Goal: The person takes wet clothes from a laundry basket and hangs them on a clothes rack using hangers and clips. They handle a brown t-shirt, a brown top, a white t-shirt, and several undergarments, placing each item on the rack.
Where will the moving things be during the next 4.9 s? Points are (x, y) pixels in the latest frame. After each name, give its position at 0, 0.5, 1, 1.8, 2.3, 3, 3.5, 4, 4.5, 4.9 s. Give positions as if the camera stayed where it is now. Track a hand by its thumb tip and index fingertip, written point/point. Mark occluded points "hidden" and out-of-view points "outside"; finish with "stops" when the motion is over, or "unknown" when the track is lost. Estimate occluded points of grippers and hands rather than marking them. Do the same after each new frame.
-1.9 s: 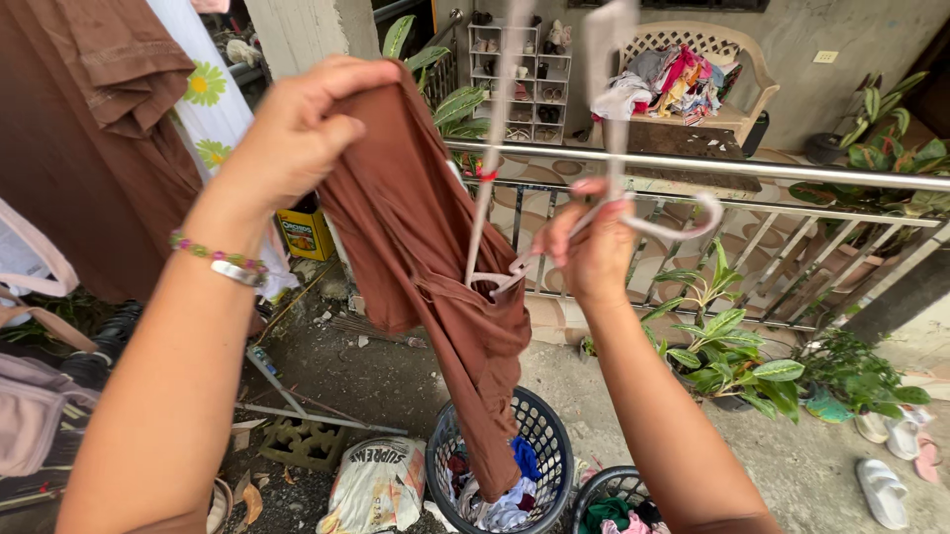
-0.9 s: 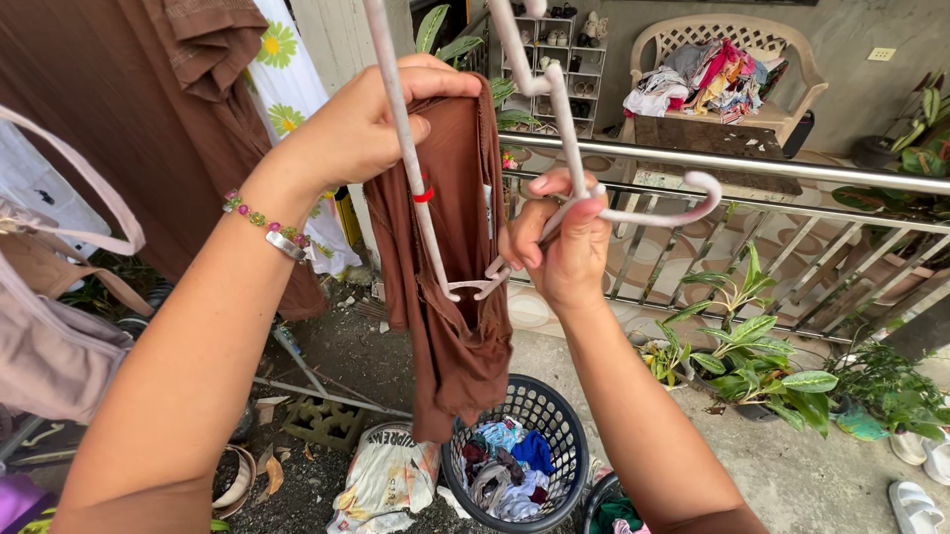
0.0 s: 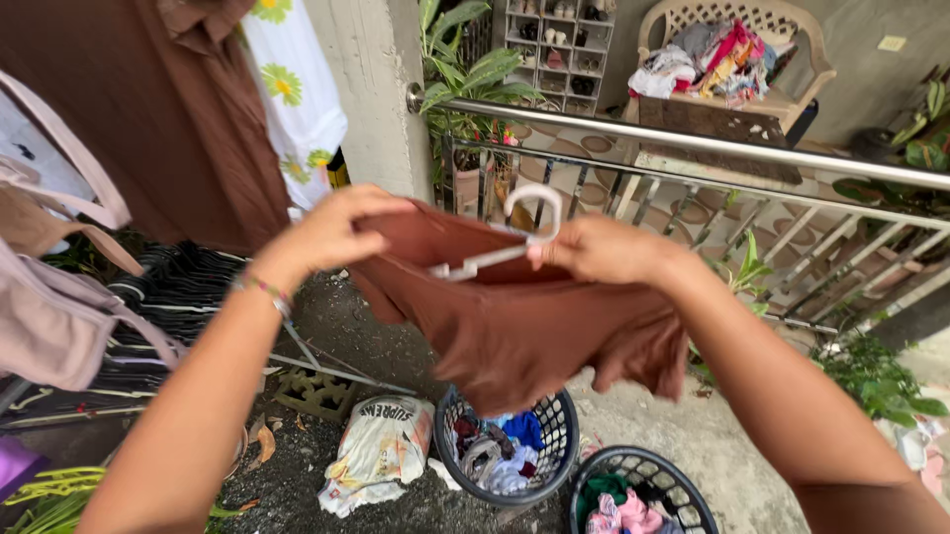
brown t-shirt: (512, 319) (515, 355) (505, 345) (477, 356) (482, 345) (463, 337) outside outside (104, 136) (104, 136)
white plastic hanger with red band: (497, 255) (521, 259) (526, 280) (509, 269) (493, 252) (461, 247) outside outside hidden hidden
left hand: (385, 246)/(416, 209) (419, 297)/(411, 275) (430, 267)/(431, 258) (403, 277)/(370, 272) (388, 269)/(367, 274) (380, 275)/(360, 279) outside outside (349, 221)/(312, 176) (475, 384)/(478, 367)
right hand: (535, 246)/(539, 262) (551, 236)/(547, 243) (546, 266)/(540, 262) (620, 264)/(614, 263) (633, 270)/(627, 263) (586, 254)/(588, 261) outside outside (368, 107)/(366, 94) (522, 387)/(516, 383)

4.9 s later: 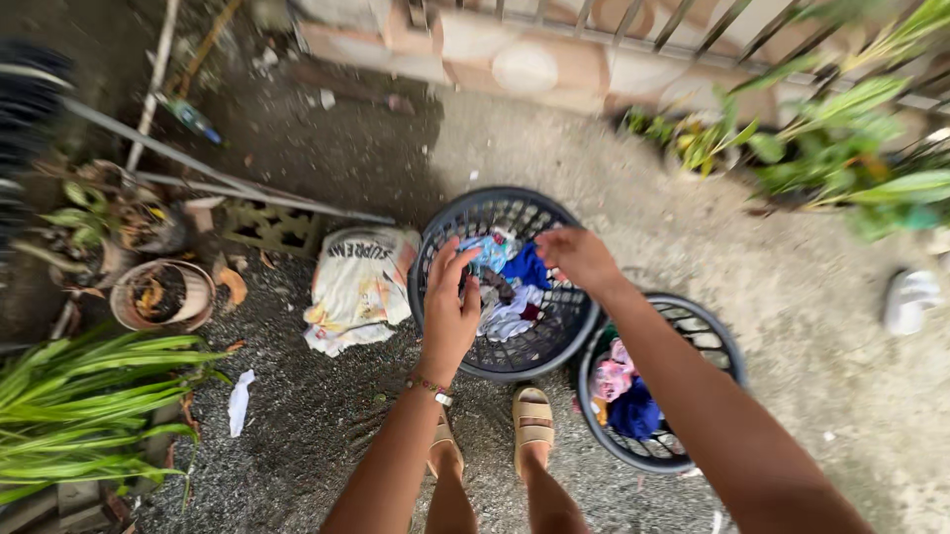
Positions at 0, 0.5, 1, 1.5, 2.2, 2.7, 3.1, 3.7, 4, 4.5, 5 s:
light grey bra: (493, 285) (477, 294) (462, 298) (531, 356) hidden hidden hidden hidden hidden hidden hidden
left hand: (472, 280)/(475, 253) (446, 298)/(454, 283) (442, 303)/(444, 283) (448, 331)/(430, 285) unknown
right hand: (544, 253)/(534, 244) (496, 303)/(499, 300) (481, 317)/(478, 309) (593, 258)/(572, 246) (750, 166)/(748, 60) unknown

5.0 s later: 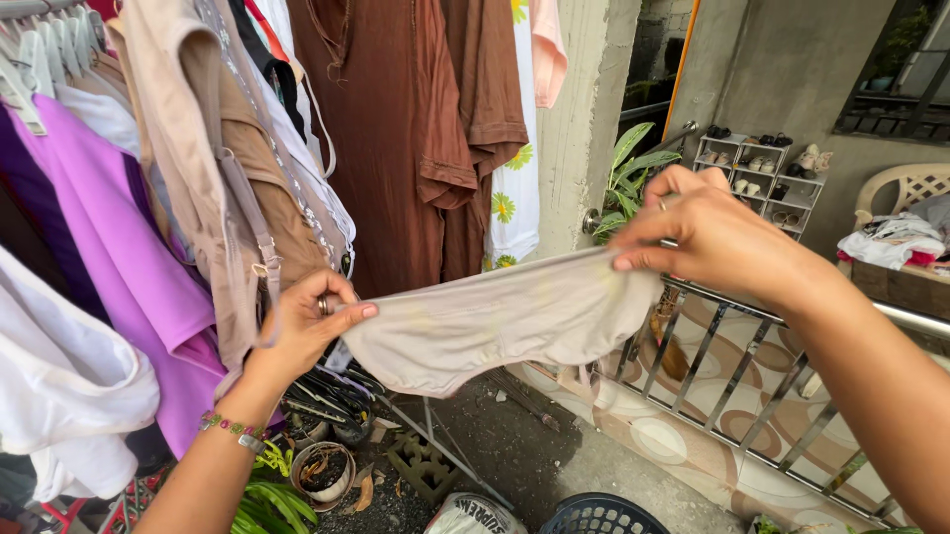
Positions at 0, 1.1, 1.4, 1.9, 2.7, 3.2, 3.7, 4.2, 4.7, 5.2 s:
light grey bra: (497, 319) outside (172, 161) (95, 159) (91, 138) (166, 467) stops
dark mauve underwear: outside outside outside outside outside outside outside outside outside (606, 474)
left hand: (373, 313)/(356, 310) outside outside outside/(151, 6) outside (442, 303)/(456, 293) (558, 508)/(570, 503) outside outside/(579, 528) (550, 444)/(560, 451)
right hand: (616, 272)/(608, 248) outside outside outside outside (485, 285)/(477, 276) outside outside (604, 526)/(600, 526) (677, 473)/(674, 476)

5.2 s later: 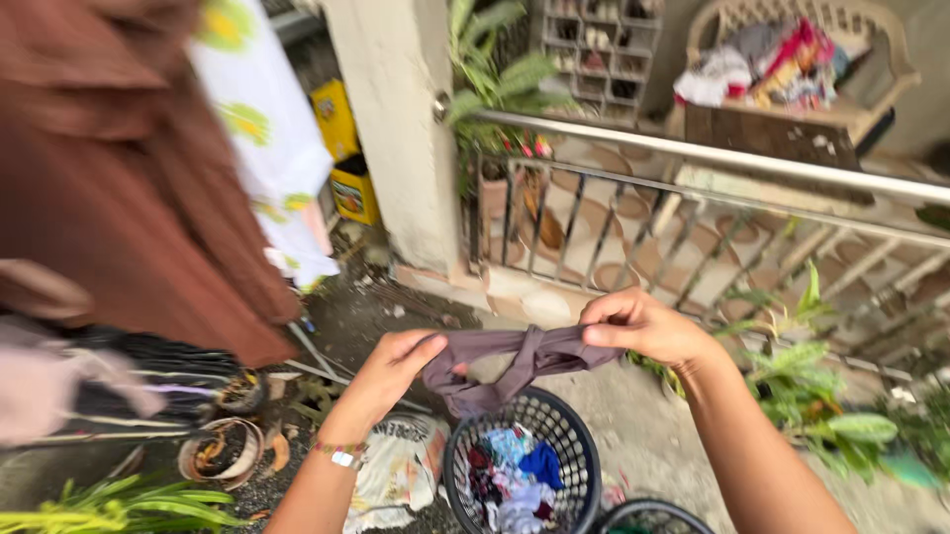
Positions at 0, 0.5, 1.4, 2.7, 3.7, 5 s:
dark mauve underwear: (512, 360) (520, 460) outside (296, 529) (393, 423) hidden
left hand: (443, 347)/(458, 351) (457, 365)/(463, 351) (363, 483)/(360, 475) outside/(227, 335) (259, 438)/(231, 460) unknown
right hand: (588, 336)/(585, 340) (513, 294)/(498, 313) (476, 225)/(463, 198) (443, 465)/(455, 500) (546, 327)/(547, 327) unknown

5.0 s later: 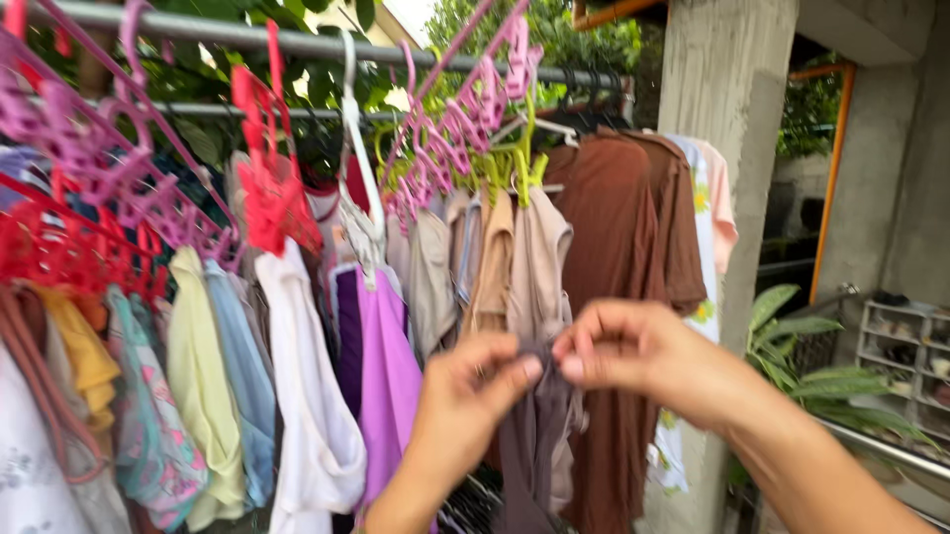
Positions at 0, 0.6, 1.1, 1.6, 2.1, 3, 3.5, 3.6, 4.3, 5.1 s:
dark mauve underwear: (534, 423) (551, 276) (541, 288) (537, 304) (560, 450) stops
pink clip hanger: (460, 119) (460, 119) (432, 87) (447, 130) hidden hidden hidden hidden hidden hidden
left hand: (537, 368)/(537, 357) (523, 121)/(489, 117) (509, 116)/(501, 94) (530, 157)/(497, 119) (657, 407)/(672, 384) outside outside outside outside outside
right hand: (571, 371)/(576, 362) (556, 27)/(553, 28) (520, 33)/(521, 63) (520, 84)/(517, 96) (708, 329)/(699, 328) outside outside outside outside outside

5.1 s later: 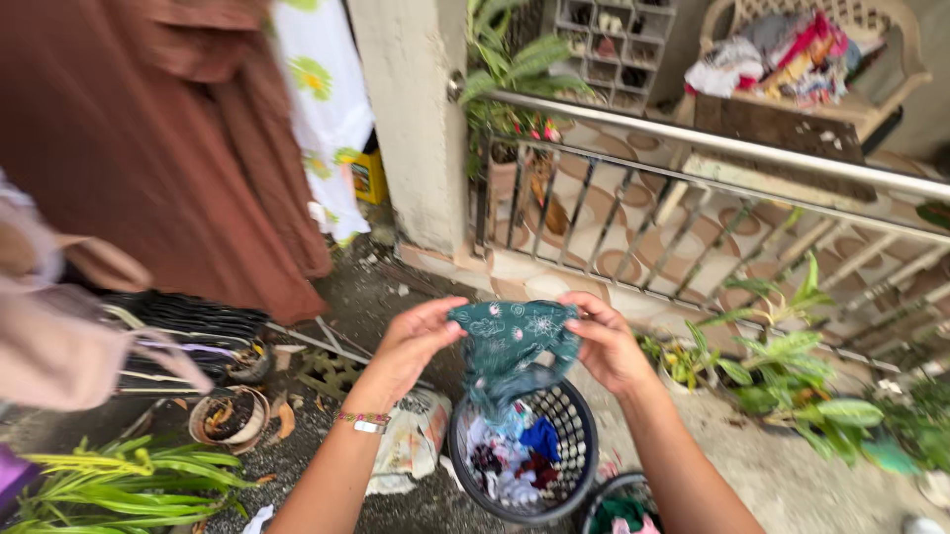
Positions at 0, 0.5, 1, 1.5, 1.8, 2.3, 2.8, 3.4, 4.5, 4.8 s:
teal patterned underwear: (512, 349) (463, 414) (576, 384) (536, 326) (519, 295) (547, 340) (417, 349) outside outside outside
left hand: (460, 330)/(469, 305) (506, 349)/(518, 329) (484, 385)/(479, 394) (408, 324)/(418, 298) (368, 260)/(369, 235) (376, 276)/(365, 260) (411, 165)/(389, 138) unknown
right hand: (572, 325)/(564, 304) (522, 338)/(504, 305) (623, 309)/(589, 295) (651, 311)/(650, 312) (715, 301)/(705, 292) (726, 262)/(710, 247) (555, 519)/(526, 510) unknown

